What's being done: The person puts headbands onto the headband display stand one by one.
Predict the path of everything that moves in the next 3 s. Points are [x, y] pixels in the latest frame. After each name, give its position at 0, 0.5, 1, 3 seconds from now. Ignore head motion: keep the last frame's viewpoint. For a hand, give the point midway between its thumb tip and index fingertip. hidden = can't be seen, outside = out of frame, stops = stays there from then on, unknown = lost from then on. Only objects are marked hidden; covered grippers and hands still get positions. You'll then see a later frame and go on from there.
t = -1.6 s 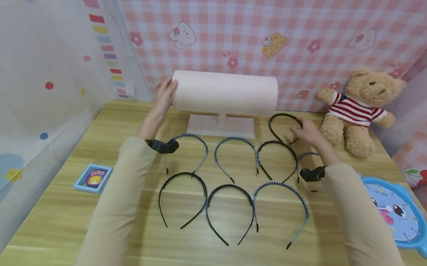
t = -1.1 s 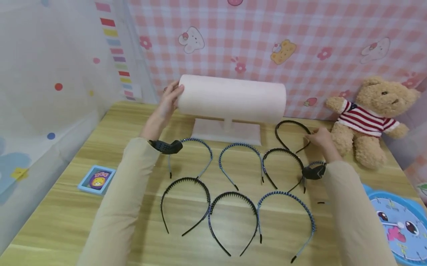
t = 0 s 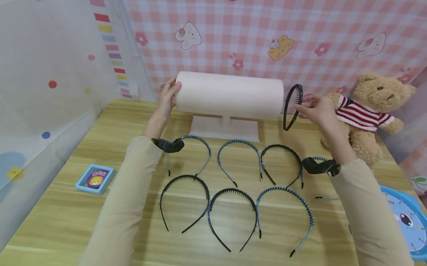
black toothed headband: [298, 96] [281, 99] [278, 98] [206, 91]
right hand: [294, 104] [275, 106] [274, 93] [203, 95]

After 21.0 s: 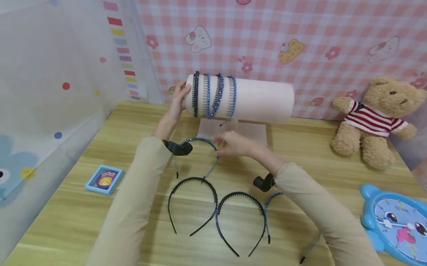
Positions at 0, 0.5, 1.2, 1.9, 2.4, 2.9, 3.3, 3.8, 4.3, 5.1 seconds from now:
light blue beaded headband: [198, 139] [204, 139] [255, 138] [310, 114] [294, 98] [286, 98] [287, 98] [286, 98] [281, 98] [255, 98]
right hand: [213, 146] [219, 146] [270, 144] [309, 115] [290, 97] [287, 92] [282, 92] [280, 93] [269, 98] [247, 98]

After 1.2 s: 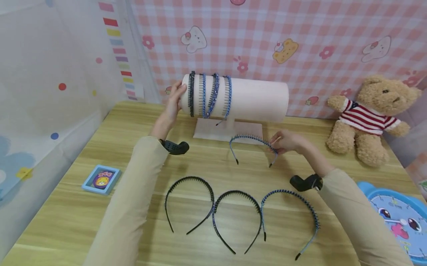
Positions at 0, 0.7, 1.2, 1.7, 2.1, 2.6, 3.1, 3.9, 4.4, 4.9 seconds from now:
light blue beaded headband: [252, 137] [305, 112] [289, 97] [281, 97] [281, 97] [281, 97] [276, 97] [250, 97] [242, 97] [242, 98]
right hand: [266, 143] [304, 114] [285, 96] [281, 92] [277, 91] [275, 92] [264, 98] [242, 97] [238, 93] [281, 107]

